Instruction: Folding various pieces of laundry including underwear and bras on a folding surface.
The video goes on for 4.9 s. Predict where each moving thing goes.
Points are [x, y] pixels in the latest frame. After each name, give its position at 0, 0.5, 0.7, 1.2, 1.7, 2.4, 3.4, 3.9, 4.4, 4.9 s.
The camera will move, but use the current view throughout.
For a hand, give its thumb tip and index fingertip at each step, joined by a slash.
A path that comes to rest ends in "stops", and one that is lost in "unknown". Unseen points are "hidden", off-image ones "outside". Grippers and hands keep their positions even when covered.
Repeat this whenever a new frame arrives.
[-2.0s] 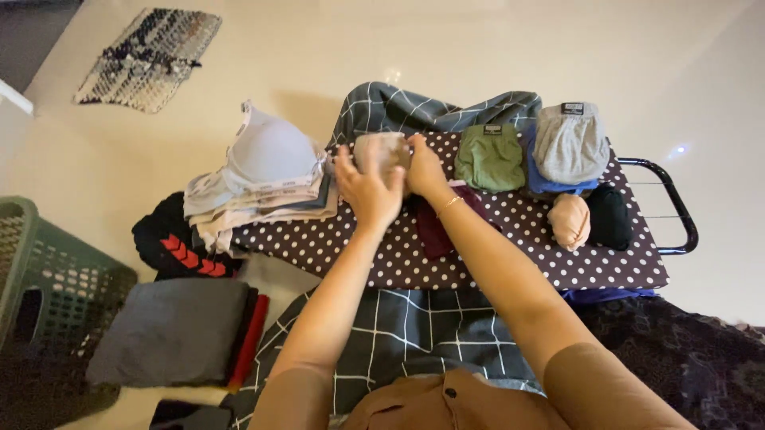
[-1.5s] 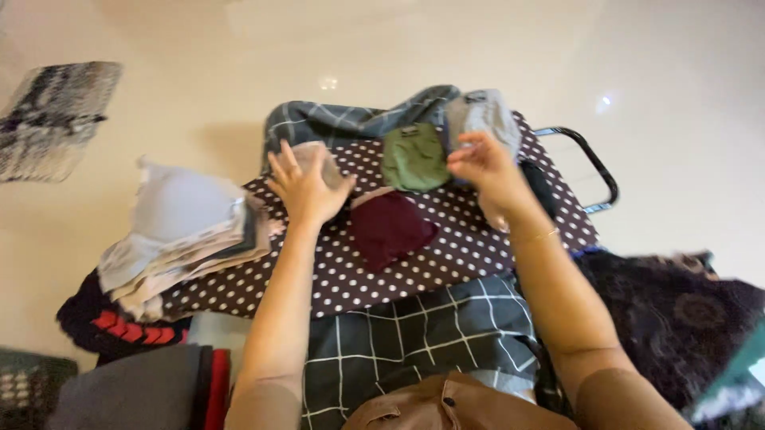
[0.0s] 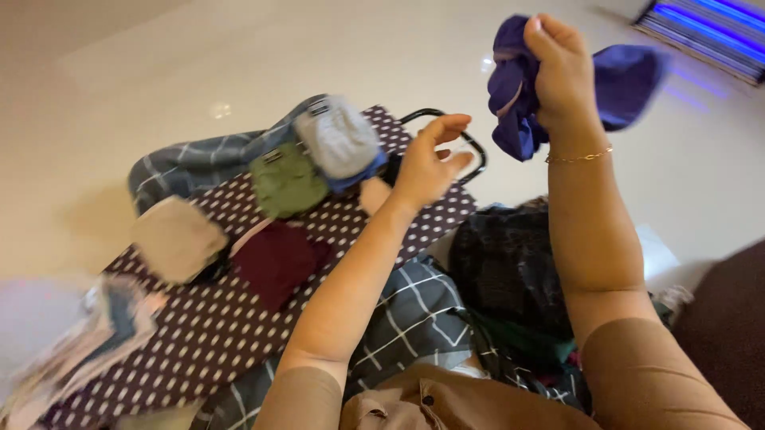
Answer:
purple underwear with pink waistband: [562, 87] [72, 326] [83, 308] [115, 345] [117, 322] [105, 288] [99, 410] [150, 304] [93, 334] [52, 348]
left hand: [469, 154]/[465, 119] [269, 291]/[242, 241] [168, 279]/[121, 291] [2, 301]/outside [109, 288]/[85, 277] outside outside [116, 426]/[83, 370] outside/[23, 399] outside
right hand: [531, 17]/[516, 41] [226, 59]/[228, 82] [170, 121]/[209, 132] [214, 196]/[224, 202] [166, 164]/[176, 181] [234, 249]/[210, 202] [311, 262]/[350, 235] [347, 259]/[341, 228] [325, 158]/[324, 133] [253, 174]/[246, 157]

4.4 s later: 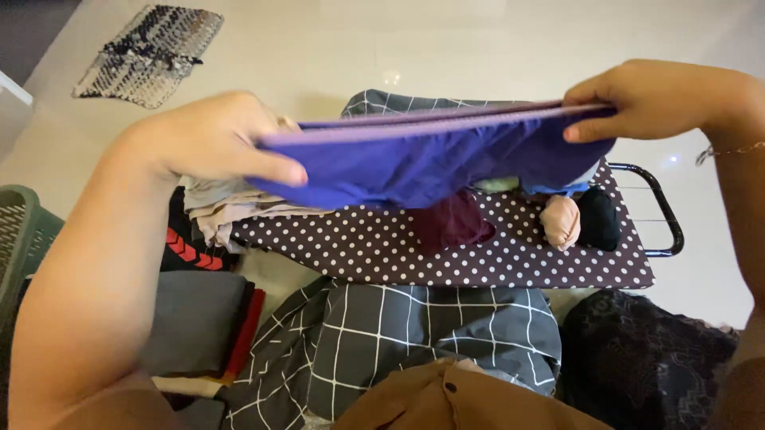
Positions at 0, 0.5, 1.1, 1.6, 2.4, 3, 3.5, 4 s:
purple underwear with pink waistband: [418, 158] [409, 148] [398, 147] [385, 201] [382, 162] [378, 256] [372, 249] [396, 234]
left hand: [284, 200]/[297, 179] [234, 112]/[237, 121] [252, 138]/[237, 132] [248, 216]/[233, 215] [270, 185]/[267, 185] [295, 241]/[298, 232] [400, 227]/[377, 204] [421, 185]/[413, 187]
right hand: [570, 143]/[573, 124] [565, 116]/[562, 101] [536, 102]/[582, 97] [523, 124]/[544, 117] [499, 133]/[503, 126] [449, 202]/[451, 192] [422, 192]/[428, 175] [402, 210]/[413, 183]

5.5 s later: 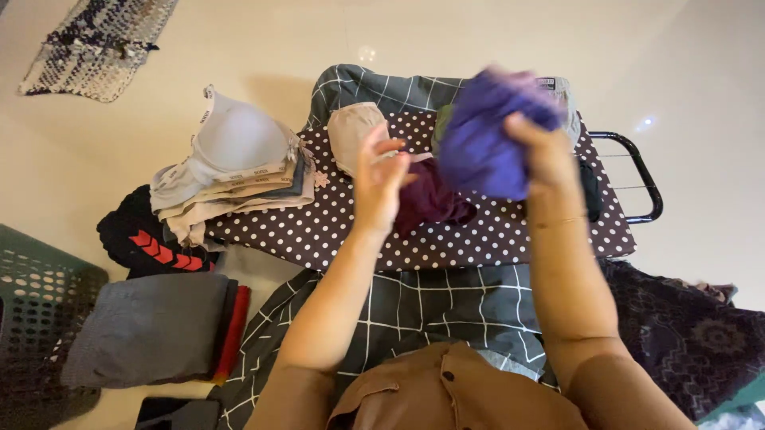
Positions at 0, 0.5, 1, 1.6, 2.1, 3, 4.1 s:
purple underwear with pink waistband: [493, 137] [485, 187] [475, 194] [455, 182] [445, 194] [418, 170] [458, 184]
left hand: [408, 158]/[394, 123] [442, 207]/[418, 177] [437, 188]/[401, 169] [427, 184]/[395, 158] [438, 179]/[406, 167] [413, 157]/[384, 148] [697, 303]/[670, 281]
right hand: [509, 120]/[509, 85] [489, 169]/[483, 160] [472, 177]/[463, 177] [459, 166]/[452, 154] [453, 162]/[451, 172] [403, 193]/[408, 152] [648, 377]/[641, 371]

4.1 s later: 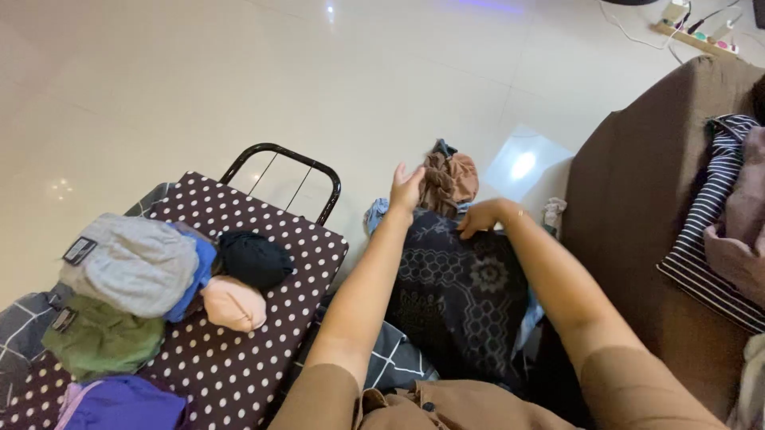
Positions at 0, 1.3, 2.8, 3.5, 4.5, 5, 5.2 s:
purple underwear with pink waistband: [123, 406] [123, 406] [123, 406] [123, 406] [99, 389] [87, 380] [113, 352]
dark green briefs: hidden hidden [450, 152] [371, 160] [97, 413] outside outside
brown garment: [447, 179] [391, 161] [357, 153] stops
left hand: [422, 169]/[403, 163] [396, 162]/[407, 155] [453, 160]/[461, 153] [343, 172]/[371, 154] [38, 419]/outside outside outside
right hand: [457, 233]/[455, 228] [477, 175]/[472, 153] [523, 217]/[523, 215] [430, 152]/[424, 125] [34, 413]/outside [29, 354]/[61, 339] [78, 329]/[92, 294]

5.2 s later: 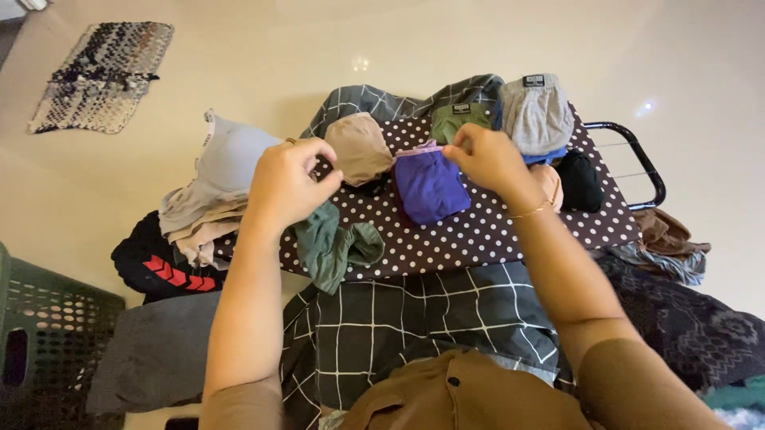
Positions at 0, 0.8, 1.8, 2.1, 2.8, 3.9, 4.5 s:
purple underwear with pink waistband: [429, 184] [407, 164] hidden hidden [375, 158] stops
dark green briefs: [335, 245] [357, 240] [417, 165] [388, 158] [342, 205] [380, 161] [390, 197]
left hand: [339, 174]/[329, 161] [354, 217]/[371, 190] [326, 194]/[318, 172] [254, 147]/[236, 152] [305, 139]/[296, 129] [370, 144]/[357, 124] [338, 214]/[345, 142]
right hand: [440, 155]/[458, 145] [387, 180]/[397, 148] [517, 134]/[500, 116] [506, 109]/[518, 105] [364, 250]/[361, 191] [342, 243]/[350, 204] [438, 194]/[441, 178]

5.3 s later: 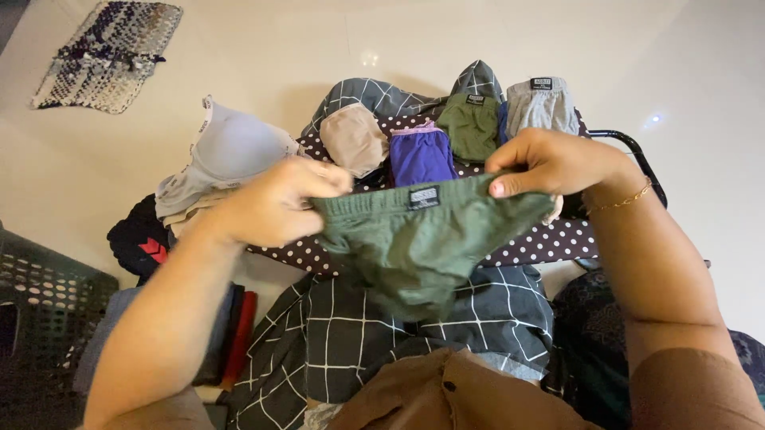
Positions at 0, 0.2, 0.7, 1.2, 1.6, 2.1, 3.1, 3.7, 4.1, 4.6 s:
dark green briefs: [424, 239] [381, 201] [380, 198] [397, 179] [381, 154] [381, 241] [380, 218] [411, 215] [434, 195] [482, 92]
left hand: [317, 224]/[335, 220] [251, 240]/[243, 232] [279, 199]/[262, 185] [268, 191]/[279, 175] [249, 190]/[266, 180] [300, 284]/[293, 277] [409, 208]/[391, 196] [416, 193]/[382, 157] [439, 189]/[424, 167] [477, 72]/[440, 64]
right hand: [493, 194]/[493, 200] [517, 175]/[515, 168] [519, 150]/[517, 152] [501, 132]/[531, 136] [514, 119]/[532, 102] [476, 252]/[476, 243] [412, 221]/[428, 200] [425, 199]/[409, 201] [453, 182]/[441, 174] [493, 95]/[524, 53]

